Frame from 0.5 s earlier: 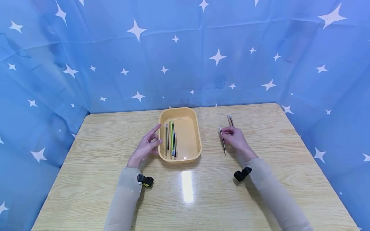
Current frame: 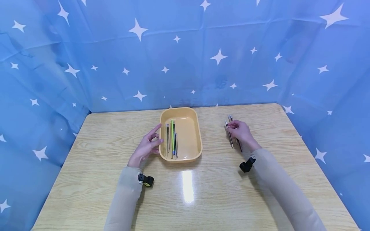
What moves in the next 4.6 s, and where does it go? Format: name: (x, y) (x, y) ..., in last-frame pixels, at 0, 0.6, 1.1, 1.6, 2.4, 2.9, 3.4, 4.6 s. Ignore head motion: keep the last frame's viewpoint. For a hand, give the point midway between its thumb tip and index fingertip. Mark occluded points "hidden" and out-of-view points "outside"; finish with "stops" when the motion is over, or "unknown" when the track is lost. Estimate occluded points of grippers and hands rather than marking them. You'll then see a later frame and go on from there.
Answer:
short dark green pencil: (229, 135) (230, 129) (232, 128) (232, 128) (231, 128) hidden hidden (229, 126)
right hand: (233, 127) (233, 121) (235, 119) (235, 120) (234, 120) (225, 120) (210, 117) (184, 125)

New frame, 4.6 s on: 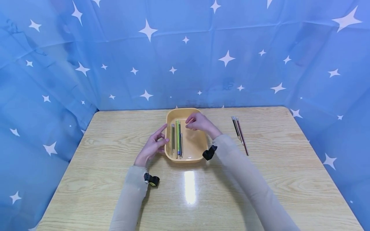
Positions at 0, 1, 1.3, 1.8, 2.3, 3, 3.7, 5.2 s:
short brown pencil: (182, 145) (182, 145) (182, 145) (184, 143) (185, 142) (189, 139) (184, 133) (196, 127)
right hand: (190, 125) (187, 135) (186, 137) (189, 133) (191, 132) (189, 129) (185, 121) (197, 117)

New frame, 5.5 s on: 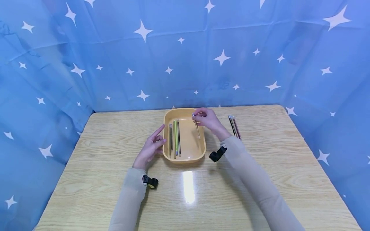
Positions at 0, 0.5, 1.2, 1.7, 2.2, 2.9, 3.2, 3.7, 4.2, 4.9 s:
short brown pencil: (197, 126) (208, 126) (221, 128) (230, 127) stops
right hand: (198, 116) (209, 116) (222, 117) (231, 117) (233, 116) (235, 117) (235, 117) (234, 115) (224, 112) (203, 113)

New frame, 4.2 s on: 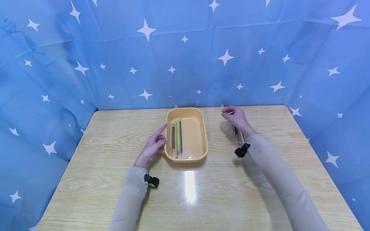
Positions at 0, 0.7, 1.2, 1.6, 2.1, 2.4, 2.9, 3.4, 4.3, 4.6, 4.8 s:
long dark purple pencil: (181, 138) (181, 138) (181, 138) (181, 138) (181, 138) (181, 138) (181, 138) (183, 139) (180, 132) (182, 130) (183, 129)
right hand: (227, 113) (206, 113) (193, 113) (189, 114) (187, 121) (186, 123) (185, 125) (185, 126) (182, 120) (181, 118) (181, 116)

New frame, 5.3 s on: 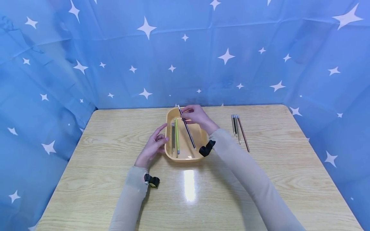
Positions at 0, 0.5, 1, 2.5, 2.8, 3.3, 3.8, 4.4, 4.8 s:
long dark purple pencil: (187, 127) (198, 124) (216, 127) (247, 131) (242, 132) (239, 133) (241, 130) stops
right hand: (185, 114) (197, 111) (215, 113) (249, 120) (247, 121) (245, 121) (247, 119) (229, 118) (216, 122)

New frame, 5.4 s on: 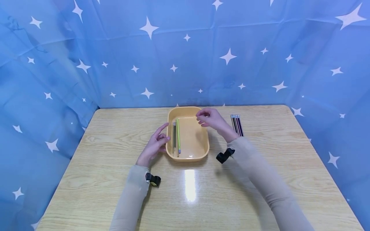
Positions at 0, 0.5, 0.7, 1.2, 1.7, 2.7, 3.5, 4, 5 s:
lime green pencil: (179, 138) (179, 138) (179, 138) (179, 138) (178, 138) (182, 140) (181, 140) (181, 137) (180, 125)
right hand: (202, 117) (189, 119) (186, 120) (182, 125) (182, 129) (188, 136) (187, 140) (185, 138) (188, 126)

